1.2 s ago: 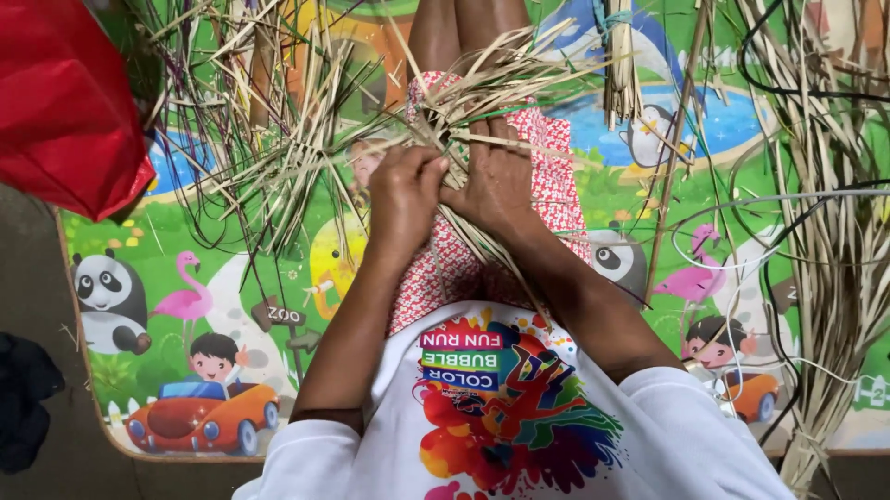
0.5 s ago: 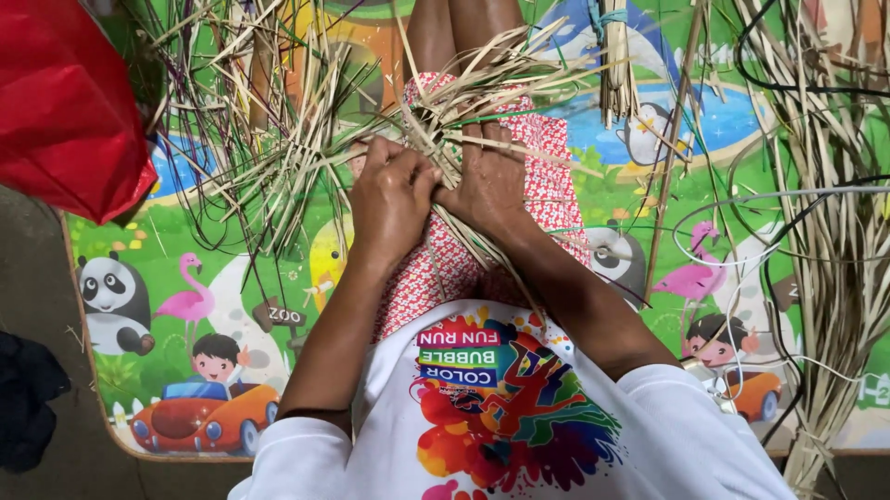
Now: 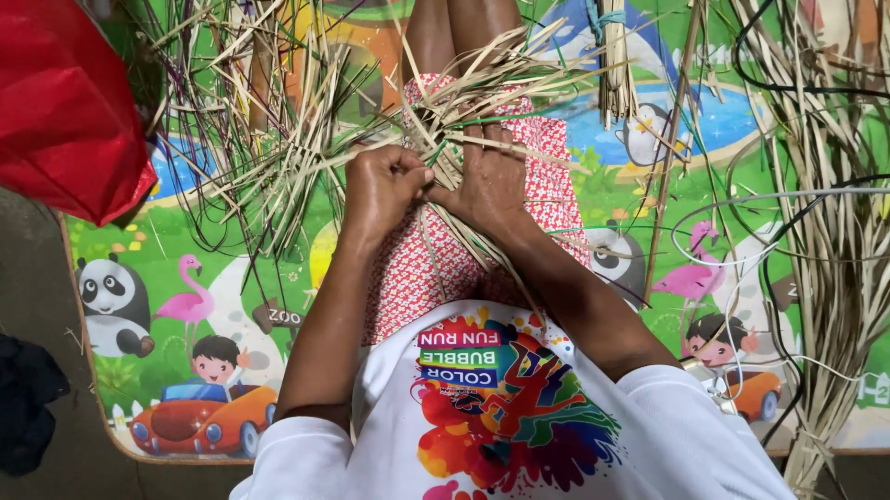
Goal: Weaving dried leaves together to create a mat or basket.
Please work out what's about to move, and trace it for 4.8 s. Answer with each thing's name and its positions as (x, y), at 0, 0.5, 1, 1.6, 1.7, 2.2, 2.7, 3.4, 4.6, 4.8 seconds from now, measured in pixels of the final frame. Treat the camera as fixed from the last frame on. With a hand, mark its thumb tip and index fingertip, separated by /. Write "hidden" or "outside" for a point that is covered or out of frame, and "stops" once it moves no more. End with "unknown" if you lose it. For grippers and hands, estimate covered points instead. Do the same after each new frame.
left hand: (427, 177)/(424, 173) (427, 162)/(426, 159) (417, 170)/(416, 166) (418, 165)/(422, 160) (419, 165)/(422, 163) (423, 160)/(430, 153) (426, 168)/(438, 157) (440, 167)/(445, 163) (437, 157)/(442, 156) (438, 159)/(443, 158)
right hand: (423, 186)/(467, 119) (425, 180)/(466, 118) (419, 183)/(463, 123) (418, 192)/(460, 122) (419, 193)/(462, 126) (424, 223)/(479, 116) (441, 192)/(445, 193) (454, 186)/(458, 189) (463, 184)/(463, 186) (470, 176)/(474, 167)

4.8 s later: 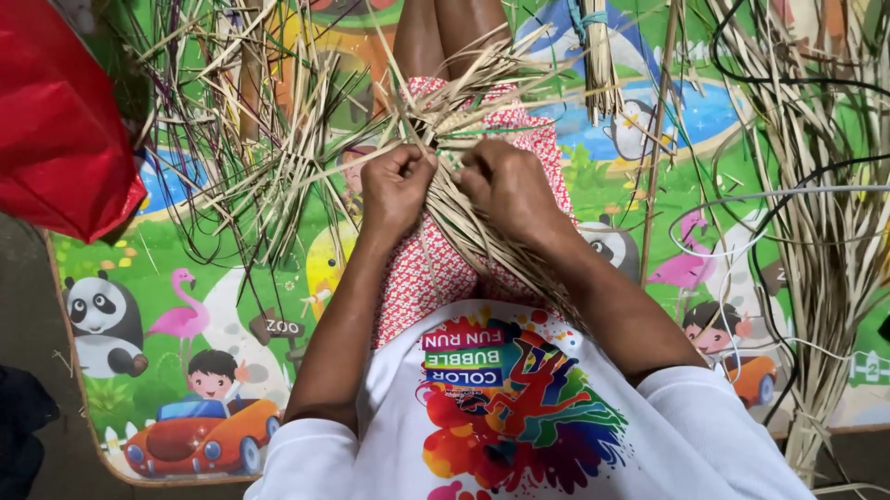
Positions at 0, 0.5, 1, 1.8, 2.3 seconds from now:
left hand: (431, 162)/(436, 161) (435, 162)/(437, 168) (445, 159)/(439, 169) (416, 170)/(421, 164) (415, 152)/(407, 161)
right hand: (463, 178)/(467, 169) (439, 135)/(430, 142) (453, 182)/(461, 187) (440, 176)/(452, 182) (443, 174)/(452, 180)

